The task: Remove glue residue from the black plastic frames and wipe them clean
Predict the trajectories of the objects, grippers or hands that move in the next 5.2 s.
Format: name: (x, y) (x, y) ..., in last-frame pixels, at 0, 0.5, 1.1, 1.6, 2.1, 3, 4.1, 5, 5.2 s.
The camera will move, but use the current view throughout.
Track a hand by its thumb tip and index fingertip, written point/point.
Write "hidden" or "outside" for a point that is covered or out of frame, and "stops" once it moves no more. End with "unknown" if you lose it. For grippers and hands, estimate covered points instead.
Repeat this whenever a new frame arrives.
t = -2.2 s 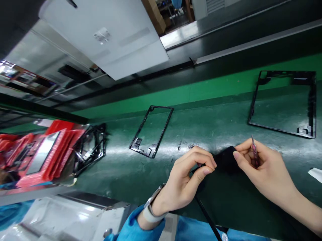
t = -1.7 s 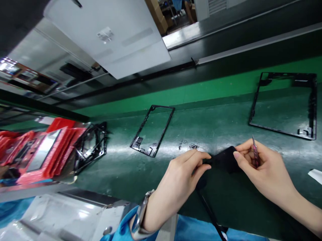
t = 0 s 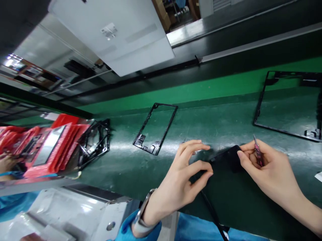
black plastic frame: (247, 204) (247, 204) (247, 204) (246, 204) (246, 204) (248, 203) (259, 210) (255, 212) (252, 211)
pink-handled metal tweezers: (259, 153) (261, 151) (258, 152) (257, 150) (258, 150) (261, 147) (236, 167) (236, 167) (241, 166)
left hand: (208, 170)/(212, 174) (201, 161)/(202, 165) (196, 164)/(199, 167) (196, 157)/(199, 162) (197, 167)/(199, 166) (195, 164)/(198, 164) (215, 164)/(217, 167) (210, 165)/(214, 168) (206, 158)/(208, 163)
right hand: (239, 152)/(241, 156) (240, 151)/(243, 155) (239, 152)/(242, 155) (239, 151)/(242, 155) (238, 151)/(241, 155) (240, 148)/(244, 151) (236, 161)/(226, 162) (236, 160)/(227, 162) (237, 158)/(230, 159)

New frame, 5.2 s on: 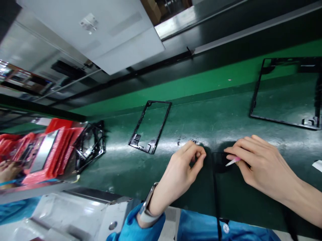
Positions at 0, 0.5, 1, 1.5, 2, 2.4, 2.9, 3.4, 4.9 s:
black plastic frame: (249, 204) (238, 199) (236, 193) (236, 185) (237, 186) (237, 185) (237, 183) (238, 185) (238, 186)
pink-handled metal tweezers: (237, 159) (246, 157) (238, 143) (240, 142) (224, 138) (239, 141) (236, 143) (235, 146) (236, 152)
left hand: (202, 153)/(205, 158) (196, 146)/(198, 148) (205, 148)/(206, 140) (216, 160)/(212, 148) (214, 161)/(214, 151) (213, 162)/(215, 155) (214, 163)/(214, 156) stops
right hand: (234, 152)/(226, 153) (233, 151)/(228, 153) (235, 145)/(223, 132) (235, 134)/(227, 138) (222, 132)/(211, 123) (222, 142)/(213, 138) (219, 146)/(218, 148) (222, 146)/(216, 150) (226, 147)/(216, 150)

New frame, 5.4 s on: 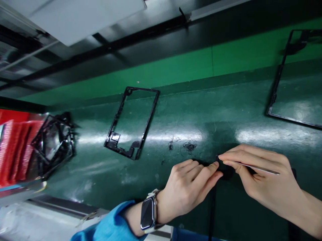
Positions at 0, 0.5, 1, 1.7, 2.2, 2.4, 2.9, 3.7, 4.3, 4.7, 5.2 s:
pink-handled metal tweezers: (252, 167) (251, 166) (252, 165) (251, 165) (252, 166) (251, 166) (250, 166) (250, 166) (250, 165) (251, 165) (275, 157)
right hand: (235, 157)/(223, 162) (234, 156)/(222, 162) (235, 157)/(222, 163) (235, 157)/(222, 163) (236, 157)/(223, 163) (237, 158)/(224, 166) (236, 157)/(223, 165) (235, 157)/(222, 164) (237, 155)/(222, 163) (237, 155)/(223, 162) (244, 151)/(238, 161)

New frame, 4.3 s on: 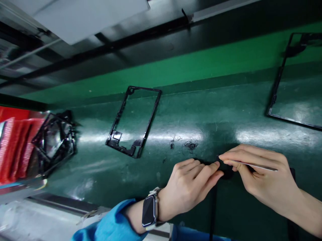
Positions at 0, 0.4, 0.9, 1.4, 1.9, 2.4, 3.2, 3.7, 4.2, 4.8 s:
black plastic frame: (252, 210) (252, 210) (253, 211) (242, 232) hidden outside outside outside outside outside
pink-handled metal tweezers: (251, 164) (251, 163) (274, 156) (243, 150) outside outside (303, 240) outside (289, 225) (310, 235)
left hand: (219, 174)/(218, 169) (219, 174)/(218, 169) (219, 172)/(219, 168) (217, 167)/(217, 168) unknown
right hand: (238, 155)/(223, 161) (237, 154)/(224, 161) (245, 150)/(238, 159) (239, 163)/(240, 166) outside (275, 223)/outside (265, 209)/(297, 240) (262, 207)/outside (254, 202)/(286, 226) (267, 204)/(297, 239)

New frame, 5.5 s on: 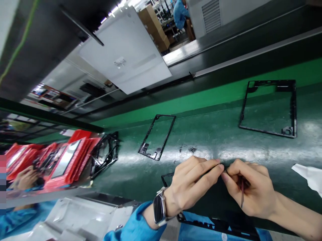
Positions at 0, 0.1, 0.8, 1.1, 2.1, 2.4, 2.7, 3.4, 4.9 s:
black plastic frame: (212, 201) (212, 201) (211, 202) (212, 201) (211, 201) (213, 202) (214, 203) (214, 204) (215, 194)
pink-handled metal tweezers: (242, 189) (242, 191) (244, 194) (241, 192) (238, 189) (235, 188) (235, 182) (241, 180) (236, 164)
left hand: (215, 177)/(224, 169) (216, 176)/(223, 170) (218, 175)/(220, 173) (219, 169)/(220, 171) (217, 169)/(220, 168) (219, 168)/(221, 166) (217, 163)/(218, 166) (217, 168)/(217, 160) (196, 159)/(198, 163)
right hand: (225, 173)/(235, 185) (224, 174)/(235, 186) (225, 174)/(234, 186) (225, 175)/(234, 186) (223, 175)/(235, 186) (223, 174)/(237, 184) (222, 173)/(234, 182) (224, 171)/(233, 183) (225, 161)/(226, 168)

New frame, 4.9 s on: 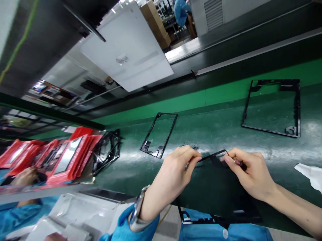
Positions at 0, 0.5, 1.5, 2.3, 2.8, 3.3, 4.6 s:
black plastic frame: (217, 191) (216, 194) (215, 190) (215, 189) (217, 184) stops
pink-handled metal tweezers: (238, 163) (238, 163) (237, 159) (233, 155) (233, 151) (234, 149) (232, 151)
left hand: (199, 157)/(201, 161) (207, 147)/(210, 154) (209, 156)/(212, 160) (196, 169)/(198, 173) (198, 154)/(201, 157) (187, 167)/(190, 169) (195, 156)/(197, 160)
right hand: (227, 159)/(228, 166) (226, 159)/(229, 169) (225, 159)/(230, 168) (224, 156)/(229, 166) (225, 151)/(229, 161) (227, 149)/(229, 156) (226, 149)/(228, 156)

